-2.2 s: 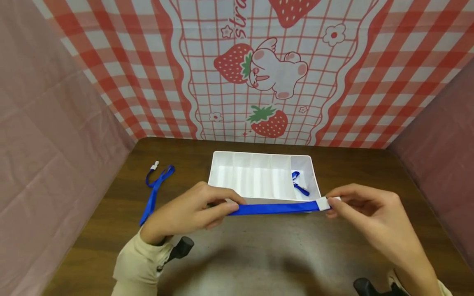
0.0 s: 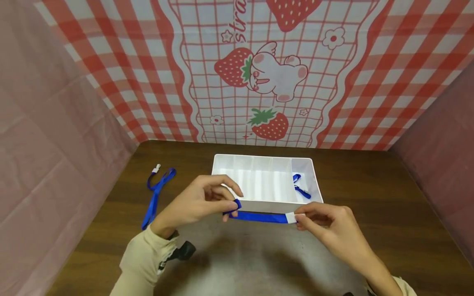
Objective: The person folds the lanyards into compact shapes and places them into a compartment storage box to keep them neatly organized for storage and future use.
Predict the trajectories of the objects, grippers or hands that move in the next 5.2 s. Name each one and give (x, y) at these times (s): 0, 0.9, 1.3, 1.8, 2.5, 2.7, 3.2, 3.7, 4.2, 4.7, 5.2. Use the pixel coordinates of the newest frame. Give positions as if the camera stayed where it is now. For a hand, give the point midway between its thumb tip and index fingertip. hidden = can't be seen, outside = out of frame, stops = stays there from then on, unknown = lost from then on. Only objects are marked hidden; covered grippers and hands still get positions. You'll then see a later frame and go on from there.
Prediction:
blue lanyard with white clip: (259, 217) (274, 214) (275, 216) (268, 211) (275, 212) (275, 213) (274, 219) (272, 223) (270, 231) (270, 230) (268, 224)
left hand: (243, 201) (278, 211) (284, 211) (286, 204) (284, 214) (284, 214) (269, 218) (263, 227) (254, 239) (253, 232) (254, 224)
right hand: (300, 216) (285, 211) (284, 209) (285, 205) (295, 203) (296, 205) (300, 212) (302, 218) (298, 223) (295, 226) (297, 221)

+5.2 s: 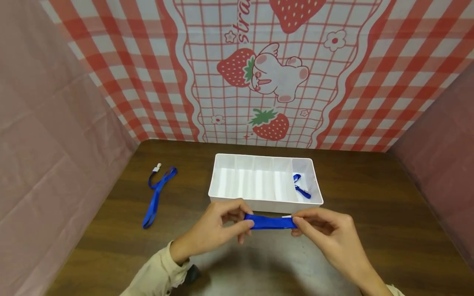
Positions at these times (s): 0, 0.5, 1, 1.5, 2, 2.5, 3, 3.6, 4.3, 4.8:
blue lanyard with white clip: (270, 222) (275, 221) (280, 222) (278, 223) (276, 231) (277, 227) (274, 240) (266, 231) (258, 229) (262, 224)
left hand: (257, 222) (261, 232) (264, 235) (268, 225) (266, 246) (267, 240) (266, 257) (269, 230) (273, 225) (270, 222)
right hand: (299, 220) (303, 213) (306, 213) (305, 214) (300, 216) (300, 215) (291, 224) (277, 226) (271, 222) (278, 220)

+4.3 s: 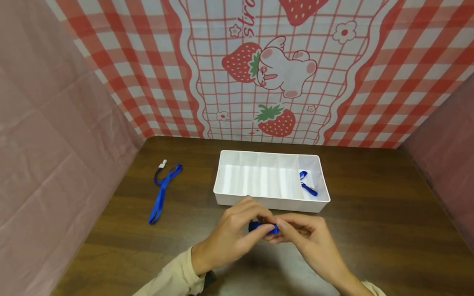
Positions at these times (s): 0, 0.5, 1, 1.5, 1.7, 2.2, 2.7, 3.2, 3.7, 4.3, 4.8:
blue lanyard with white clip: (264, 228) (268, 223) (274, 228) (273, 232) (270, 233) (269, 227) (280, 190) (272, 175) (265, 177) (263, 192) (268, 187)
left hand: (279, 224) (276, 221) (280, 228) (272, 228) (269, 227) (262, 219) (245, 199) (246, 206) unknown
right hand: (277, 221) (284, 219) (288, 225) (285, 229) (285, 231) (284, 227) (292, 193) (282, 176) (270, 177) (268, 189) (275, 190)

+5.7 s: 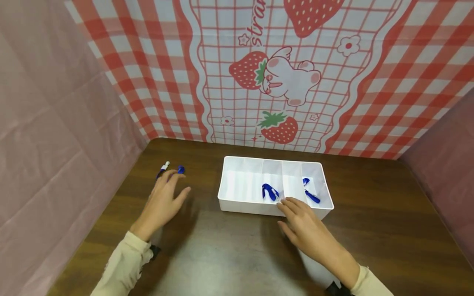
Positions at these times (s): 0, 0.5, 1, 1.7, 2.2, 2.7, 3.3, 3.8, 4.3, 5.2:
blue lanyard with white clip: (176, 173) (176, 173) (170, 192) (181, 196) (212, 212) (230, 223) (260, 226) (266, 219) (290, 219) (292, 207)
left hand: (193, 182) (168, 169) (174, 176) (178, 168) (212, 170) (246, 188) (273, 191) (274, 188) (259, 180) (232, 195)
right hand: (282, 212) (277, 216) (273, 226) (266, 229) (249, 200) (246, 189) (266, 196) (267, 186) (273, 194) (293, 213)

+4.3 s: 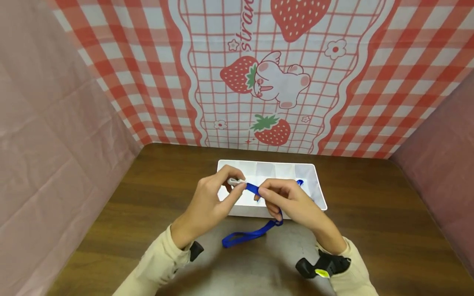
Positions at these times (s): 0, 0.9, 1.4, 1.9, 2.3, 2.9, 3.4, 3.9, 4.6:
blue lanyard with white clip: (274, 221) (279, 212) (264, 217) stops
left hand: (249, 183) (223, 198) (196, 205) (193, 201) (191, 200) (189, 201) (189, 200) (185, 200) (188, 205)
right hand: (264, 196) (285, 214) (291, 223) (315, 225) (330, 229) (341, 229) (350, 230) (354, 228) (354, 227)

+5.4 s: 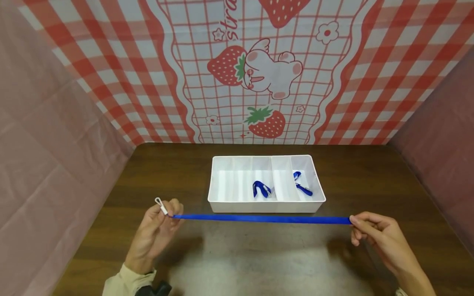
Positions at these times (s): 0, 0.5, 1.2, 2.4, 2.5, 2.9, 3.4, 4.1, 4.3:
blue lanyard with white clip: (260, 219) (262, 228) (262, 233) (252, 238) (251, 238) (243, 243) (249, 239) (251, 235) (254, 233)
left hand: (174, 211) (184, 220) (202, 216) (238, 210) (242, 210) (261, 210) (271, 208) (271, 216) (275, 214)
right hand: (354, 222) (356, 220) (345, 219) (306, 215) (302, 215) (286, 212) (280, 208) (275, 210) (278, 206)

